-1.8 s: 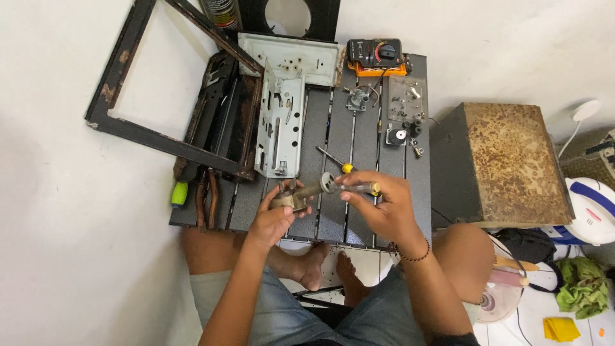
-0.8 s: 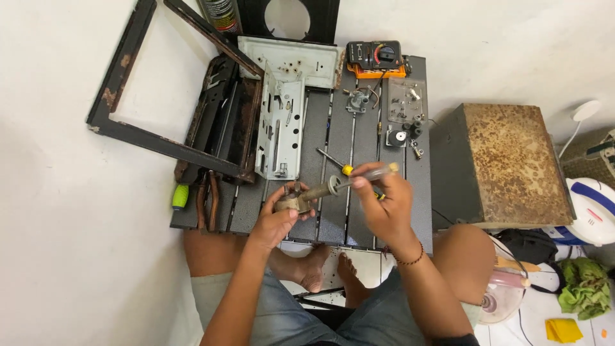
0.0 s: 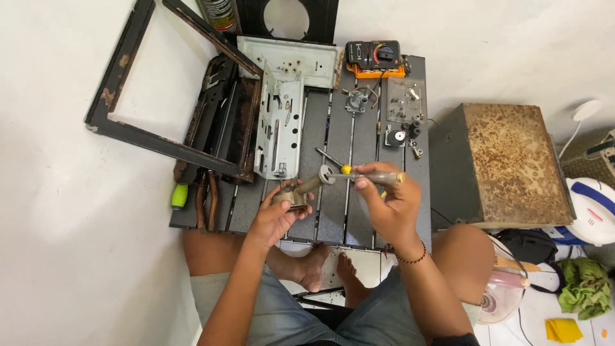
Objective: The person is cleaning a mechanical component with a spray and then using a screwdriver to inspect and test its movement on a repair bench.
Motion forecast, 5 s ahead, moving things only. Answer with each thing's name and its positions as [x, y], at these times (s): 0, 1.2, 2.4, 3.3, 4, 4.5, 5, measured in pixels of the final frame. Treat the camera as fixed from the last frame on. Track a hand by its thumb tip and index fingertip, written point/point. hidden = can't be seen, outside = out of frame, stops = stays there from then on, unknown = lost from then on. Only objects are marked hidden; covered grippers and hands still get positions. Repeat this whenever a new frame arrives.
metal gas burner with tube: [300, 191] [294, 186] [292, 182] [290, 184] stops
clear-handled tester screwdriver: [368, 177] [380, 177] [335, 202] [334, 197] stops
left hand: [289, 205]/[300, 183] [272, 185]/[299, 181] [266, 179]/[301, 185] [267, 179]/[301, 183] [271, 191]/[298, 182] stops
right hand: [355, 180]/[355, 174] [377, 181]/[386, 174] [329, 206]/[325, 201] [331, 202]/[327, 199] [337, 195]/[343, 188] [339, 201]/[340, 184] [339, 200]/[336, 193]

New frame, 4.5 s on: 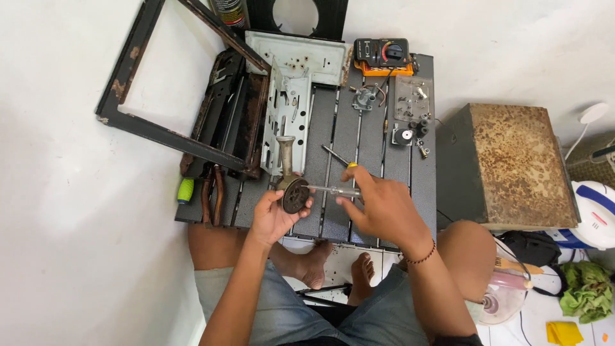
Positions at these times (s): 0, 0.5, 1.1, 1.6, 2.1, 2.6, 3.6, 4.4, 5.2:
clear-handled tester screwdriver: [341, 191] [342, 191] [333, 202] [333, 204] [332, 205] [333, 205] [328, 206] [327, 215] [326, 214]
left hand: [278, 190]/[303, 178] [278, 188]/[304, 178] [280, 184]/[306, 181] [284, 187]/[305, 180] [291, 190]/[302, 179] [281, 182]/[308, 186] [288, 186]/[302, 177] [287, 192]/[302, 177] [284, 192]/[301, 178]
right hand: [346, 200]/[348, 183] [347, 199]/[343, 191] [330, 203]/[329, 199] [330, 205]/[327, 202] [325, 205]/[324, 201] [330, 207]/[330, 208] [325, 208]/[325, 207] [324, 215]/[323, 213] [325, 211]/[337, 224]

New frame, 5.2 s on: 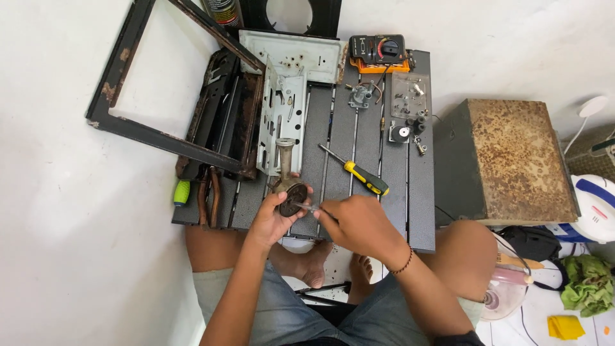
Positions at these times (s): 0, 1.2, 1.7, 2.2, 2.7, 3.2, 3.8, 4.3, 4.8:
metal gas burner with tube: [289, 185] [290, 185] [293, 185] [290, 184] [291, 186] [291, 188] [301, 190] [304, 197] [305, 197]
clear-handled tester screwdriver: [324, 213] [331, 210] [334, 206] [332, 202] [332, 205] [346, 197] [365, 190] [362, 183] [366, 191]
left hand: [281, 192]/[298, 177] [284, 191]/[296, 172] [284, 189]/[298, 174] [282, 191]/[296, 174] [283, 189]/[292, 174] [289, 195]/[294, 176] [314, 216]/[303, 173] [320, 226]/[289, 164] [316, 226]/[310, 188]
right hand: [323, 210]/[334, 223] [333, 211]/[346, 222] [333, 204]/[341, 213] [324, 202]/[323, 199] [328, 203]/[328, 203] [350, 199]/[345, 198] [364, 191]/[364, 187] [350, 188]/[359, 176] [349, 193]/[362, 185]

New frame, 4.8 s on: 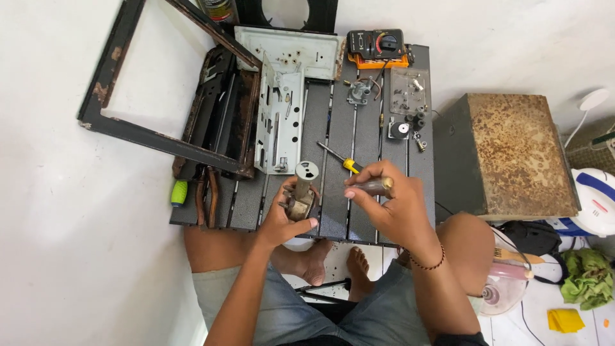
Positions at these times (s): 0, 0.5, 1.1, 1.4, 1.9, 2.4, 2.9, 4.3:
clear-handled tester screwdriver: [364, 187] [342, 191] [341, 197] [341, 193] [352, 182] [345, 179] [338, 186] [376, 175]
right hand: [347, 190]/[360, 181] [330, 194]/[338, 182] [331, 205]/[332, 196] [330, 203]/[330, 191] [341, 191]/[343, 181] [340, 181]/[344, 171] [325, 194]/[331, 182] [376, 165]/[384, 164]

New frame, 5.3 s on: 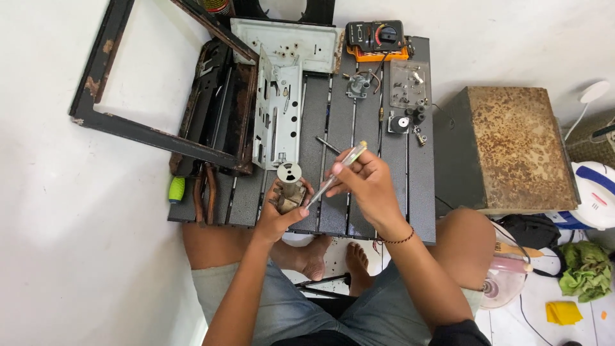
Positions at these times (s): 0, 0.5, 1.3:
metal gas burner with tube: [291, 191] [303, 194] [322, 214]
clear-handled tester screwdriver: [336, 175] [365, 157] hidden
left hand: [308, 210]/[301, 183] [319, 222]/[306, 183] [327, 237]/[330, 192]
right hand: [338, 164]/[338, 160] [357, 161]/[348, 160] [348, 225]/[369, 226]

